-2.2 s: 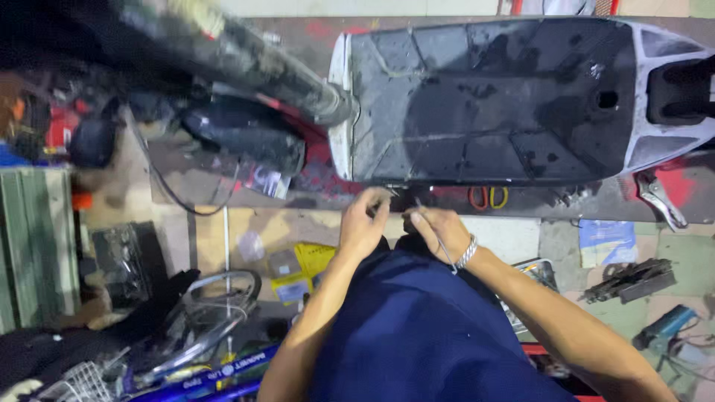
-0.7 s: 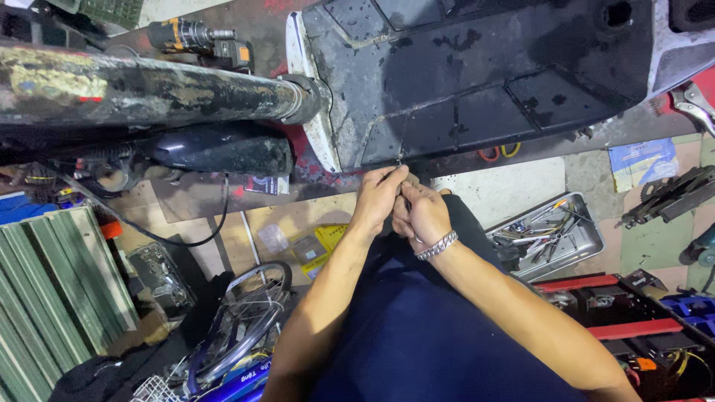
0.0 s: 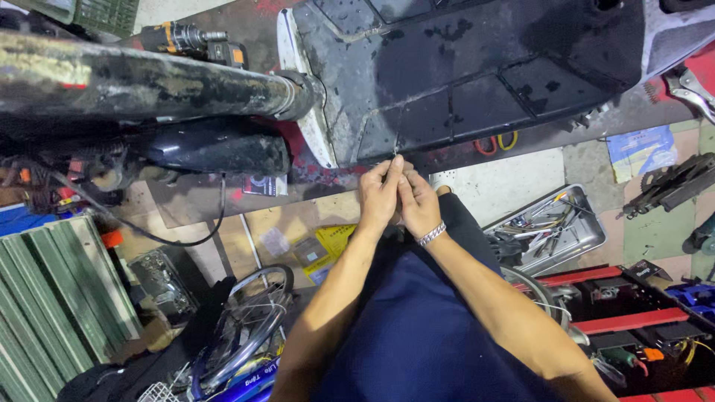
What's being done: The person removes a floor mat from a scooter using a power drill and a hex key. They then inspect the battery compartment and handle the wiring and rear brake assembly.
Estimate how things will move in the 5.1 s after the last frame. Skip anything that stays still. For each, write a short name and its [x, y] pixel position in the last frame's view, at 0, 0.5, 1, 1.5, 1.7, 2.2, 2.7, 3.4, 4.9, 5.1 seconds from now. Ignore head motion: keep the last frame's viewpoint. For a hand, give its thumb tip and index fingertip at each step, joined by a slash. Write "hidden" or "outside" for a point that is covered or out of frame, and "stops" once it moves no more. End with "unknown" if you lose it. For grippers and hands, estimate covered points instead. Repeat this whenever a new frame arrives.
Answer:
left hand: [400, 157]/[407, 164] [396, 158]/[408, 163] [396, 157]/[405, 165] [401, 169]/[408, 170] [397, 168]/[407, 167] [393, 166]/[400, 164] [393, 170]/[399, 167] [394, 166]/[397, 164] [390, 164]/[391, 171] [390, 164]/[391, 171]
right hand: [399, 177]/[392, 176] [402, 171]/[393, 167] [401, 169]/[397, 180] [409, 179]/[405, 174] [404, 174]/[401, 175] [402, 171]/[400, 172] [401, 174]/[399, 177] [400, 168]/[399, 171] [390, 179]/[375, 175] [390, 178]/[374, 176]

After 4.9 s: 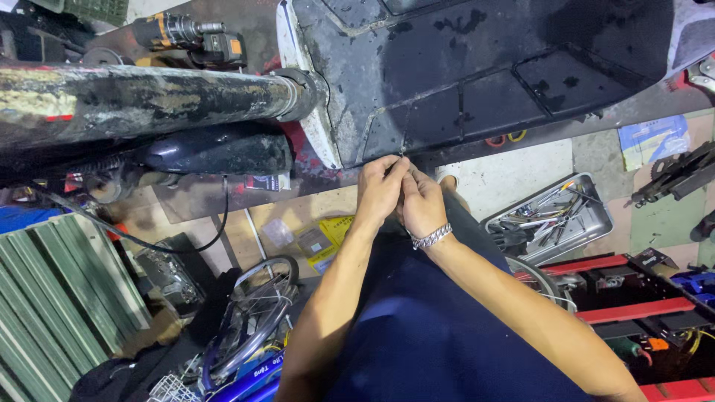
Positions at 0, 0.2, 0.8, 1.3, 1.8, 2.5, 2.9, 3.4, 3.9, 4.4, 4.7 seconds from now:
long silver hex key: [402, 156] [404, 156] [404, 155] [406, 154] [406, 153] [405, 156] [390, 207] [373, 178] hidden hidden hidden
black and red cordless drill with silver back: hidden hidden hidden hidden hidden hidden [435, 190] [414, 171] [431, 158] [475, 293] [455, 196]
left hand: [406, 158]/[406, 165] [406, 158]/[406, 165] [405, 157]/[407, 164] [408, 158]/[409, 167] [407, 157]/[410, 171] [404, 158]/[407, 164] [377, 181]/[387, 181] [342, 174]/[348, 172] [367, 182]/[361, 176] [360, 178]/[361, 169] [376, 191]/[388, 179]
right hand: [406, 173]/[390, 170] [405, 172]/[389, 170] [405, 170]/[390, 162] [407, 171]/[391, 168] [405, 166]/[387, 167] [403, 172]/[398, 160] [405, 234]/[405, 226] [418, 190]/[434, 181] [428, 181]/[439, 163] [500, 328]/[479, 280] [463, 238]/[507, 216]

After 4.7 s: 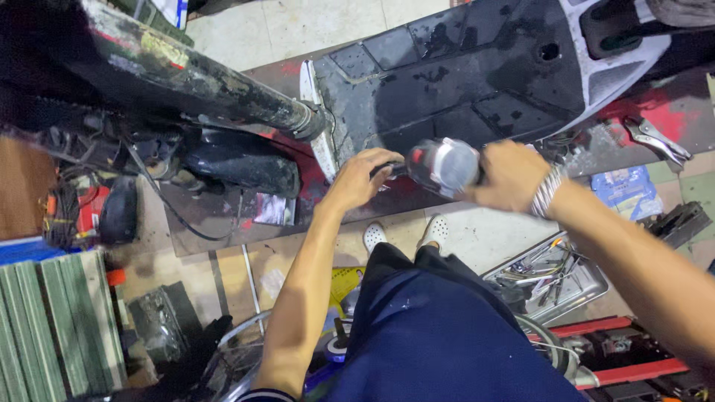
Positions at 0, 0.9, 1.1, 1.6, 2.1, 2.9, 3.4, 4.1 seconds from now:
black and red cordless drill with silver back: [447, 166] [399, 128] [394, 138] [375, 150] [385, 161] [396, 166] [451, 194] [467, 229]
left hand: [387, 170]/[397, 160] [384, 167]/[378, 168] [381, 169]/[375, 166] [376, 181]/[376, 169] [377, 188]/[376, 179] [388, 177]/[387, 159] [401, 171]/[397, 164] [403, 163]/[390, 163]
right hand: [455, 196]/[487, 182] [434, 156]/[444, 139] [436, 155]/[435, 134] [423, 166]/[418, 147] [427, 177]/[423, 155] [432, 189]/[437, 166] [479, 215]/[465, 176] [469, 256]/[478, 234]

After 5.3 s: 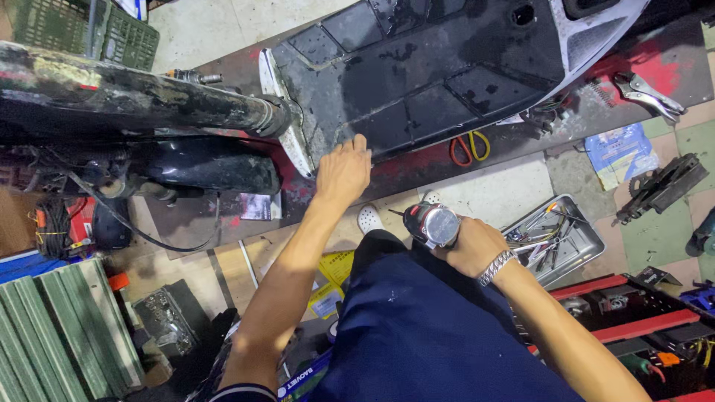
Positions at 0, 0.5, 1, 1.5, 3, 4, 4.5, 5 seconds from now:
long silver hex key: hidden hidden hidden hidden hidden hidden [373, 215] [420, 115]
black and red cordless drill with silver back: [433, 226] [437, 226] [447, 192] [447, 194] [502, 190] hidden hidden hidden
left hand: [370, 148]/[358, 151] [363, 160]/[357, 154] [369, 163]/[369, 156] [371, 166]/[371, 159] [388, 152]/[380, 151] [365, 187]/[360, 186] [369, 234]/[364, 239] [387, 134]/[374, 117]
right hand: [434, 252]/[446, 233] [433, 252]/[442, 233] [427, 223]/[435, 201] [424, 226]/[436, 203] [498, 227]/[504, 207] [412, 197]/[420, 188] [409, 191]/[418, 191] [410, 141]/[403, 152]

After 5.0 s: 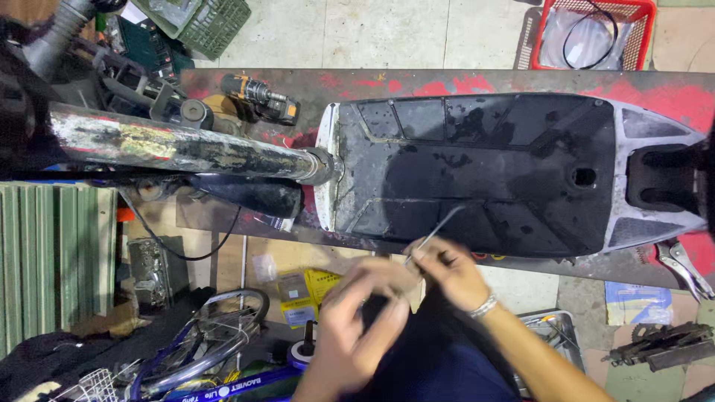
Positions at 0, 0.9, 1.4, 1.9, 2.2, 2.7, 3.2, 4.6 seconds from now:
long silver hex key: [435, 231] [458, 170] [433, 102] [433, 85] [431, 86] [398, 89] [411, 83] [432, 81]
left hand: [391, 288]/[387, 263] [331, 210]/[329, 189] [387, 98]/[378, 83] [397, 110]/[392, 92] stops
right hand: [417, 252]/[409, 254] [427, 171]/[435, 173] [412, 94]/[416, 101] [413, 84]/[413, 89] [410, 85]/[410, 89] [398, 86]/[400, 81] [410, 72]/[411, 77] [410, 85]/[410, 94]

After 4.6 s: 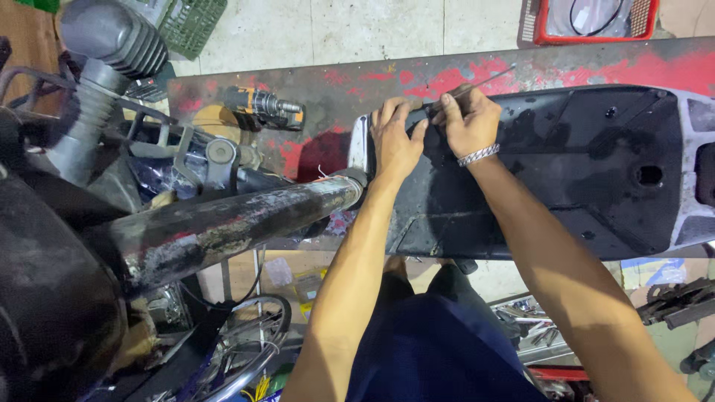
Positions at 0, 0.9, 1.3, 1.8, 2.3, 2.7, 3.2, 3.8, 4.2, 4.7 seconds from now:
long silver hex key: [474, 86] [468, 88] [430, 103] [431, 80] [459, 82] [454, 93] [462, 79] hidden hidden hidden
black and red cordless drill with silver back: [466, 266] [466, 266] [466, 266] [466, 266] [466, 266] [466, 266] [466, 266] [466, 266] [471, 280] [477, 295]
left hand: [425, 124]/[418, 104] [422, 122]/[412, 102] [423, 122]/[413, 102] [424, 122]/[411, 101] [421, 121]/[413, 101] [422, 123]/[414, 101] [419, 121]/[412, 102] [431, 283]/[436, 273] [393, 228]/[388, 219] [404, 272]/[401, 264]
right hand: [446, 93]/[446, 102] [443, 92]/[442, 98] [438, 105]/[434, 106] [428, 85]/[436, 90] [438, 93]/[438, 94] [434, 101]/[434, 98] [437, 91]/[439, 105] [420, 292]/[423, 284] [427, 235]/[440, 222] [465, 312]/[470, 289]

